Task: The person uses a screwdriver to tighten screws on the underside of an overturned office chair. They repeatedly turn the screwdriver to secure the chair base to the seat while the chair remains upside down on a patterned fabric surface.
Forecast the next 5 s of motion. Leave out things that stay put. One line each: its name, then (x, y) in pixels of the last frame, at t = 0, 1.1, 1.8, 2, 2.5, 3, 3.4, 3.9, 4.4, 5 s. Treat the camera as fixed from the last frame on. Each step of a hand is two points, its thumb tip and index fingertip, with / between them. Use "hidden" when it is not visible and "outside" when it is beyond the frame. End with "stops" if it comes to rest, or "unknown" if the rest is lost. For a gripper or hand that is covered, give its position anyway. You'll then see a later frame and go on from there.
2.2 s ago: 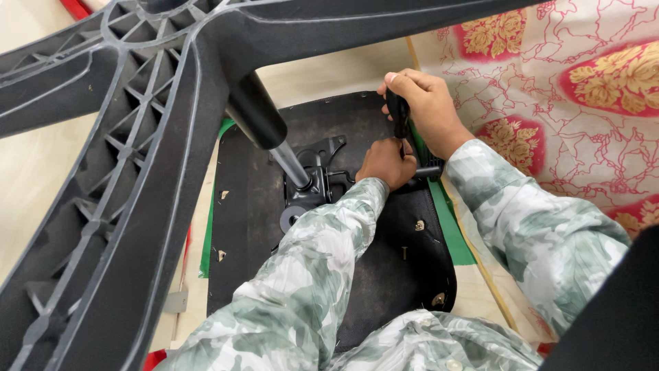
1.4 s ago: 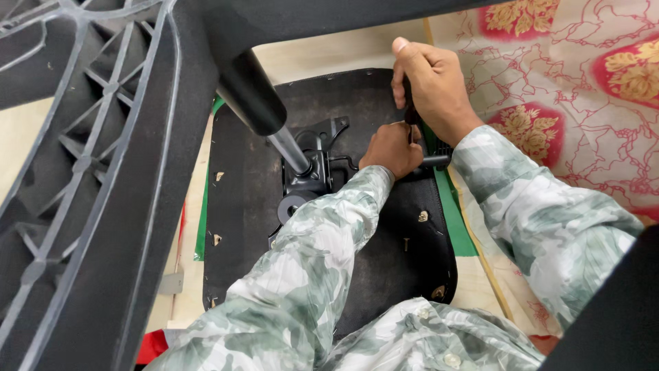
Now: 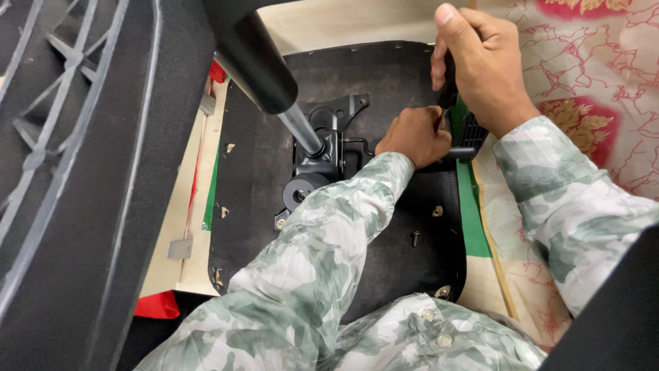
right hand: (445, 14)/(441, 56) (438, 45)/(428, 59) (465, 37)/(443, 55) (462, 47)/(476, 55) (440, 26)/(440, 62) (454, 47)/(436, 67) (442, 45)/(446, 50) (446, 22)/(438, 63) (433, 60)/(430, 62) (439, 25)/(436, 69)

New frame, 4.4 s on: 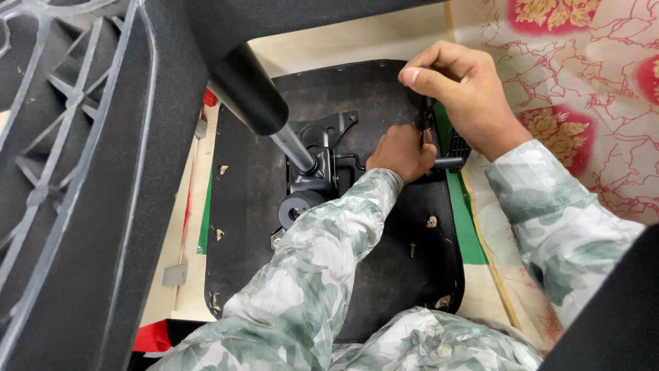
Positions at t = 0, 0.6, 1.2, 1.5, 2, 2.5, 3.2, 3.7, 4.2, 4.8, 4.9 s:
right hand: (413, 77)/(410, 79) (415, 44)/(418, 84) (449, 49)/(431, 64) (429, 65)/(436, 68) (423, 41)/(416, 88) (438, 47)/(418, 68) (416, 72)/(411, 80) (446, 37)/(426, 57) (417, 51)/(438, 60) (407, 48)/(410, 84) (411, 56)/(412, 89)

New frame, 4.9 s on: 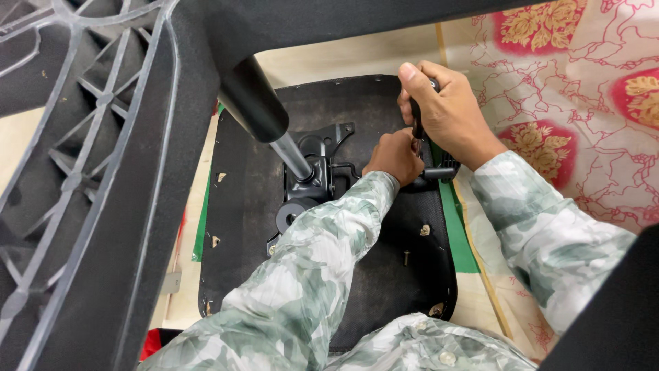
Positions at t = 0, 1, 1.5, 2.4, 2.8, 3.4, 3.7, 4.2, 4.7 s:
black-handled screwdriver: (418, 122) (433, 112) (433, 110) (428, 110) (418, 117) (437, 114) (433, 117) (429, 111) (428, 119)
right hand: (407, 71)/(408, 101) (438, 70)/(422, 75) (454, 57)/(429, 76) (444, 48)/(418, 78) (415, 80)/(410, 90) (441, 64)/(431, 77) (433, 49)/(425, 86) (445, 57)/(422, 77) (422, 77)/(435, 86)

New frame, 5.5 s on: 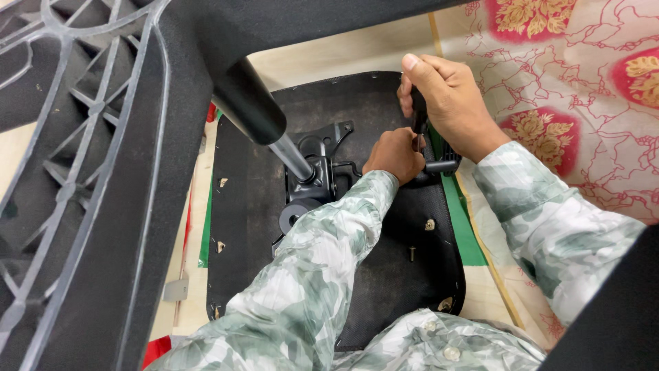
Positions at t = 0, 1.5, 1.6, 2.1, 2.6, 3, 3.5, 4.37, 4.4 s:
black-handled screwdriver: (418, 115) (425, 111) (427, 112) (431, 114) (429, 107) (423, 111) (422, 116) (424, 106) (424, 106)
right hand: (409, 62)/(407, 96) (418, 63)/(433, 73) (421, 70)/(438, 78) (426, 70)/(419, 78) (445, 48)/(415, 58) (423, 62)/(412, 74) (409, 82)/(428, 78) (440, 42)/(420, 69) (439, 45)/(420, 68)

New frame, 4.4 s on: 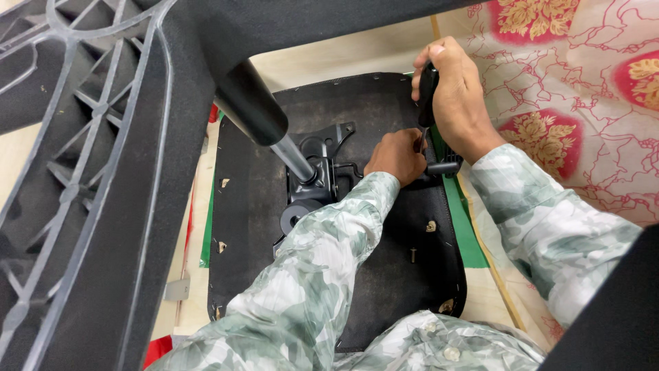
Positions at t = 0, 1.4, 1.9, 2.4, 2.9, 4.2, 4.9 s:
black-handled screwdriver: (426, 107) (430, 107) (427, 115) (433, 110) (428, 114) (417, 116) (425, 122)
right hand: (442, 45)/(422, 68) (450, 41)/(423, 74) (419, 69)/(437, 74) (432, 31)/(423, 77) (430, 65)/(436, 80) (416, 69)/(400, 93) (419, 83)/(418, 94)

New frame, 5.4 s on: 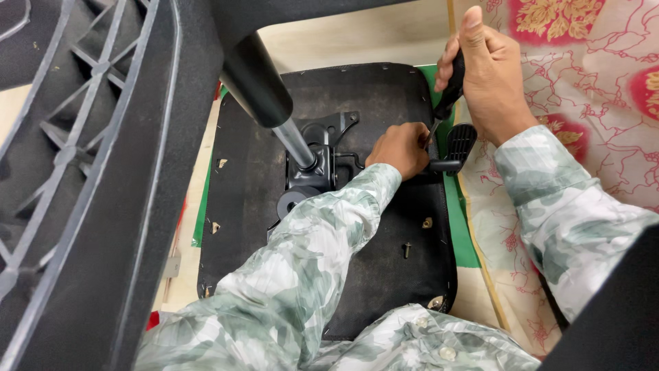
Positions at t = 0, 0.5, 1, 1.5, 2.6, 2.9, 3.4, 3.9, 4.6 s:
black-handled screwdriver: (446, 101) (437, 100) (442, 107) (439, 101) (439, 105) (427, 105) (432, 110) (445, 106) (432, 104)
right hand: (476, 11)/(447, 59) (450, 43)/(435, 56) (447, 55)/(440, 62) (475, 31)/(437, 63) (438, 31)/(436, 70) (433, 48)/(418, 74) (422, 62)/(437, 75) (452, 37)/(444, 67) (430, 60)/(432, 72)

